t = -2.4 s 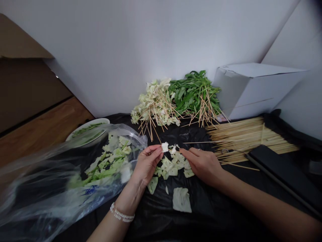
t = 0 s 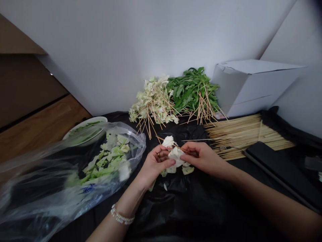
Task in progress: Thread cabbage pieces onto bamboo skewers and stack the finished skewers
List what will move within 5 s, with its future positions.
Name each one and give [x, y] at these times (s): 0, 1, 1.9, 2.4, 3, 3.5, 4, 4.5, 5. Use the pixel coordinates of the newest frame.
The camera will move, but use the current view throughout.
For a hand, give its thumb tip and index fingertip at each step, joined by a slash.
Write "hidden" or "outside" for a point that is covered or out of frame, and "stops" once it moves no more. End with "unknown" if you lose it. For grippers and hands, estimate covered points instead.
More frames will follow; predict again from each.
bamboo skewer with cabbage: [180, 148] [189, 190] [180, 172] [184, 152] [178, 148] [178, 147] [178, 149] [181, 145] [177, 148]
small pale cabbage piece: [168, 141] [177, 213] [169, 176] [171, 151] [166, 144] [167, 144] [168, 146] [169, 141] [167, 145]
large square cabbage leaf: [176, 157] [171, 174] [168, 158] [155, 144] [151, 139] [152, 140] [159, 144] [155, 142] [153, 141]
left hand: [177, 162]/[173, 151] [177, 181]/[173, 174] [174, 163]/[174, 151] [159, 144]/[153, 145] [152, 142]/[149, 139] [154, 143]/[151, 139] [161, 146]/[159, 143] [155, 145]/[152, 140] [153, 143]/[148, 140]
right hand: [180, 158]/[180, 158] [179, 174]/[181, 178] [179, 160]/[173, 155] [181, 154]/[181, 143] [185, 152]/[178, 147] [186, 151]/[178, 147] [186, 153]/[178, 150] [185, 148]/[185, 149] [185, 151]/[179, 150]

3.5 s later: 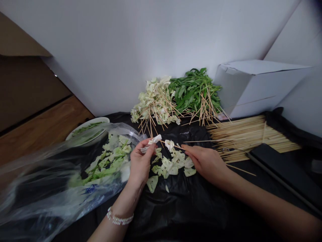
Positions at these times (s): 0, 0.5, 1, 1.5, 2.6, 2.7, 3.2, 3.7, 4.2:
bamboo skewer with cabbage: [180, 149] [180, 150] [183, 147] [180, 149] [179, 150] [179, 150] [180, 150] [180, 150] [184, 142]
small pale cabbage piece: [169, 145] [170, 147] [171, 142] [169, 147] [169, 148] [169, 148] [169, 146] [169, 147] [174, 138]
large square cabbage leaf: [154, 141] [161, 145] [157, 143] [155, 142] [160, 144] [160, 144] [160, 143] [161, 144] [166, 135]
left hand: [156, 144]/[153, 140] [163, 148]/[161, 144] [157, 146]/[154, 141] [155, 144]/[150, 140] [158, 146]/[156, 141] [158, 147]/[157, 141] [158, 146]/[154, 143] [159, 149]/[158, 146] [168, 155]/[167, 154]
right hand: [188, 153]/[181, 148] [188, 154]/[180, 151] [188, 150]/[187, 150] [187, 152]/[181, 151] [188, 154]/[181, 152] [188, 154]/[181, 152] [190, 153]/[180, 151] [190, 154]/[181, 152] [192, 146]/[185, 144]

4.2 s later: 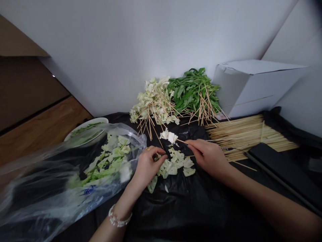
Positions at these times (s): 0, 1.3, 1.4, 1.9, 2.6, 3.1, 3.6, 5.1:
bamboo skewer with cabbage: [183, 142] [181, 146] [182, 149] [178, 159] [178, 152] stops
small pale cabbage piece: [173, 138] [170, 142] [169, 145] [165, 159] [167, 149] [165, 146] [166, 145] hidden
large square cabbage leaf: [165, 135] [162, 138] [159, 140] [152, 159] [156, 150] [157, 144] [160, 143] hidden
pale green cabbage piece: hidden [165, 150] [172, 155] [173, 155] [164, 154] [148, 140] [153, 142] [160, 146]
left hand: [167, 155]/[166, 154] [164, 151]/[161, 148] [169, 155]/[167, 151] [171, 157]/[167, 152] [170, 153]/[166, 150] [151, 143]/[146, 143] [157, 145]/[153, 142] [157, 147]/[155, 146]
right hand: [191, 146]/[184, 144] [185, 150]/[182, 148] [181, 156]/[180, 149] [179, 162]/[177, 163] [184, 152]/[179, 150] [184, 154]/[177, 155] [184, 154]/[177, 154] [185, 155]/[178, 157]

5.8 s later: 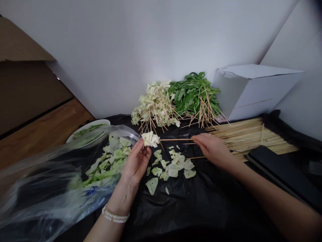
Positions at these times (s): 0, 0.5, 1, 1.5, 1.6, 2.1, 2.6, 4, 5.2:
bamboo skewer with cabbage: [180, 140] [241, 89] [185, 89] [167, 95] [169, 95] hidden hidden hidden hidden
pale green cabbage piece: [147, 139] [239, 47] [175, 70] hidden hidden hidden hidden hidden hidden
thin bamboo skewer: [190, 144] [190, 144] [190, 144] [190, 144] [190, 144] [201, 143] [184, 136] [183, 149] [176, 149]
folded white cabbage piece: hidden hidden hidden hidden hidden hidden hidden [162, 146] [156, 143]
left hand: [144, 141]/[143, 139] [200, 203]/[204, 197] [197, 200]/[202, 194] [196, 194]/[199, 190] [195, 193]/[198, 189] [181, 164]/[183, 163] [184, 175]/[191, 166] [166, 152]/[162, 143] [158, 148]/[154, 147]
right hand: [196, 141]/[190, 141] [237, 107]/[232, 106] [191, 103]/[187, 94] [170, 109]/[167, 102] [175, 107]/[172, 106] [206, 142]/[206, 143] [190, 138]/[184, 137] [181, 157]/[183, 157] [187, 153]/[178, 150]

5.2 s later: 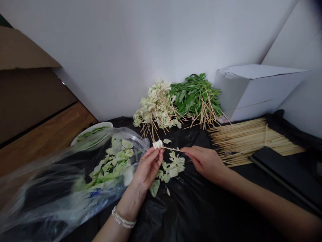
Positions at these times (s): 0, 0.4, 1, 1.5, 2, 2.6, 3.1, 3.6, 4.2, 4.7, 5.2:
thin bamboo skewer: [178, 151] [178, 152] [179, 154] [179, 155] [179, 156] [180, 158] [185, 149] [185, 148] [181, 154] stops
folded white cabbage piece: [158, 145] [159, 145] [161, 146] [162, 148] [164, 149] [171, 153] [180, 144] [180, 144] [176, 152] stops
left hand: [160, 150]/[156, 149] [160, 149]/[157, 149] [163, 151]/[158, 150] [164, 152]/[160, 152] [164, 155]/[162, 154] [169, 159]/[170, 157] [172, 158]/[170, 152] [172, 166]/[174, 168] [157, 148]/[155, 149] [159, 149]/[157, 149] [161, 151]/[159, 149]
right hand: [189, 154]/[180, 152] [189, 155]/[180, 153] [189, 158]/[181, 158] [189, 160]/[182, 160] [187, 160]/[183, 164] [185, 162]/[182, 166] [188, 152]/[186, 157] [189, 151]/[186, 155] [186, 157]/[183, 161] stops

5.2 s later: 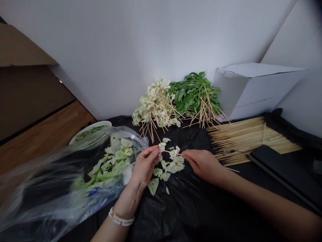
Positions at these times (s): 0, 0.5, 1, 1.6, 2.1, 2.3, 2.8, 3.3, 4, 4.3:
thin bamboo skewer: [180, 155] [180, 155] [180, 156] [181, 157] [181, 158] [184, 147] [184, 147] [181, 152] stops
folded white cabbage piece: [174, 153] [174, 153] [174, 154] [175, 155] [175, 155] [180, 144] [180, 143] [176, 150] stops
small pale cabbage piece: [162, 147] [162, 149] [163, 148] [165, 150] [170, 155] [175, 143] [175, 143] [172, 151] stops
left hand: [160, 150]/[158, 148] [161, 150]/[159, 149] [162, 152]/[160, 148] [165, 155]/[162, 150] [170, 157]/[168, 154] [174, 160]/[172, 157] [176, 166]/[178, 166] [161, 148]/[159, 151] [166, 153]/[159, 144] [165, 152]/[162, 149]

